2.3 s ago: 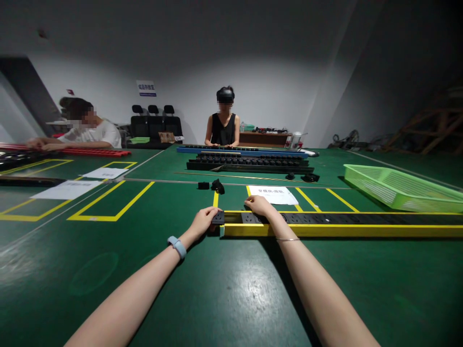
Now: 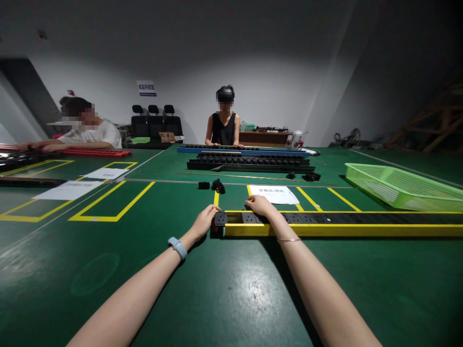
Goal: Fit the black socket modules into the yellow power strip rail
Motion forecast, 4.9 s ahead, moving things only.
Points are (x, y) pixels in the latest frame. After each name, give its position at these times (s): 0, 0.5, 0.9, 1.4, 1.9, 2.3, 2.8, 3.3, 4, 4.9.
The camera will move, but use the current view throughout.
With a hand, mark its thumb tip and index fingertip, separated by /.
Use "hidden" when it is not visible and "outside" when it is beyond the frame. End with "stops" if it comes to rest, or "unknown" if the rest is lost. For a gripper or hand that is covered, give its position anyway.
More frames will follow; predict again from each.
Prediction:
black three-pin socket module: (220, 219) (223, 219) (224, 218) (231, 218) (236, 217) hidden hidden hidden hidden hidden
left hand: (218, 208)/(221, 212) (220, 208)/(221, 212) (221, 209)/(218, 215) (224, 213)/(226, 220) (220, 215)/(222, 213) (229, 237)/(232, 207) (233, 236)/(233, 214) stops
right hand: (246, 202)/(247, 203) (246, 202)/(247, 203) (246, 202)/(247, 203) (247, 201)/(247, 201) (233, 198)/(233, 198) (221, 225)/(220, 223) (229, 231)/(229, 227) (225, 226)/(229, 226) (234, 217)/(238, 224) (238, 218)/(241, 224)

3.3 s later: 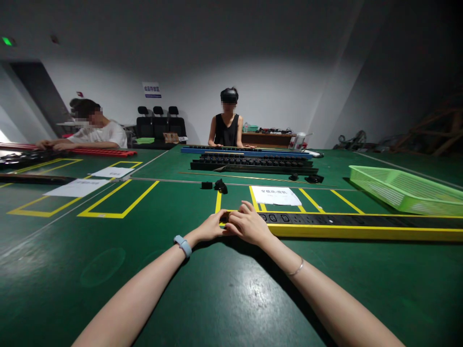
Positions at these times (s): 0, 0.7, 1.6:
right hand: (228, 225)/(232, 225) (237, 216)/(240, 224) (240, 217)/(243, 224)

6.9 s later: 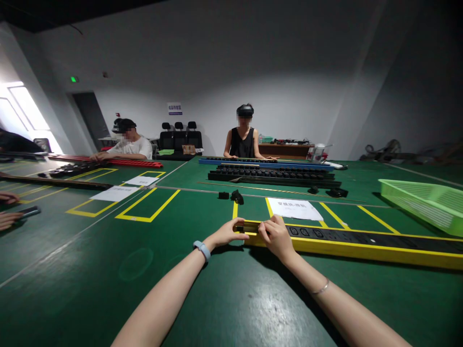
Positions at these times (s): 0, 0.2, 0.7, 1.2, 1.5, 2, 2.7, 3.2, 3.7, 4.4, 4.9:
left hand: (248, 241)/(248, 224) (247, 238)/(247, 222) (250, 246)/(250, 225) (249, 241)/(248, 224) (243, 225)/(244, 220) (236, 217)/(237, 217) (236, 217)/(237, 217) (236, 218)/(238, 215) (245, 231)/(249, 220) (242, 226)/(246, 222) (240, 205)/(242, 194)
right hand: (261, 226)/(263, 237) (262, 225)/(263, 236) (258, 229)/(261, 239) (264, 225)/(264, 236) (261, 230)/(259, 238) (243, 254)/(243, 263) (244, 252)/(244, 261) (250, 237)/(248, 220) (247, 238)/(248, 222) (256, 230)/(255, 232) (230, 268)/(233, 270)

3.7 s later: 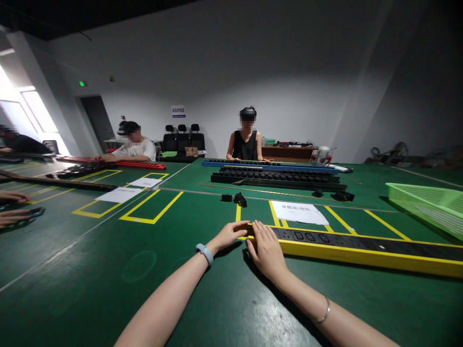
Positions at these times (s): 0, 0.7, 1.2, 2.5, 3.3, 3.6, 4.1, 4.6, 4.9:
black IEC socket module: (243, 202) (243, 202) (243, 202) (244, 202) (235, 227) (240, 225) (243, 228) stops
left hand: (248, 233)/(252, 222) (245, 227)/(249, 224) (243, 206)/(245, 195) (246, 208)/(245, 201) (240, 236)/(238, 219) (241, 235)/(241, 219) (241, 239)/(241, 221) (242, 240)/(244, 223) (243, 240)/(247, 223)
right hand: (250, 240)/(252, 224) (259, 231)/(259, 234) (234, 270)/(236, 272) stops

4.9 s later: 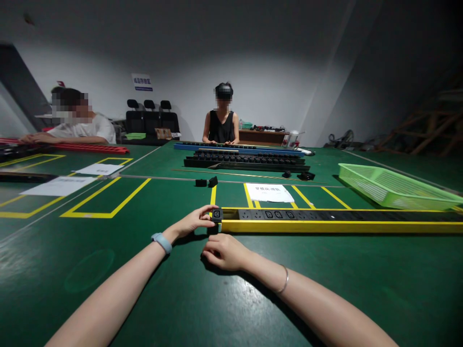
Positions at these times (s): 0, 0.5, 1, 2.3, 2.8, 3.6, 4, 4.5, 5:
black IEC socket module: (216, 214) (222, 214) (227, 214) (244, 214) stops
left hand: (215, 226)/(220, 208) (219, 224)/(218, 209) (221, 227)/(222, 217) (220, 233)/(223, 229) (228, 229)/(227, 233) (227, 229)/(227, 233) (226, 229)/(227, 233) stops
right hand: (206, 255)/(206, 257) (205, 255)/(206, 257) (205, 255)/(206, 256) (217, 238)/(216, 239) (225, 225)/(227, 224) (226, 216)/(229, 222) (230, 214)/(234, 222) (233, 212)/(237, 224) (237, 212)/(238, 224)

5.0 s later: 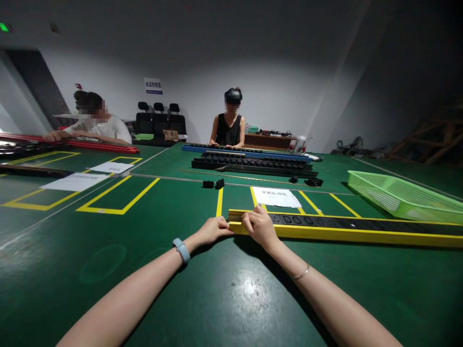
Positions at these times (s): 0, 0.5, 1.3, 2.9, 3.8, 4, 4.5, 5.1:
black IEC socket module: (208, 184) (208, 184) (208, 184) (213, 207) (220, 212) (222, 214) (224, 216) (226, 216)
left hand: (234, 232)/(230, 236) (228, 228)/(229, 230) (207, 193)/(208, 178) (213, 203)/(215, 205) (218, 212)/(222, 204) (221, 215)/(224, 208) (223, 216)/(226, 209) (222, 215)/(229, 209)
right hand: (245, 214)/(245, 226) (248, 213)/(245, 221) (211, 259)/(221, 264) stops

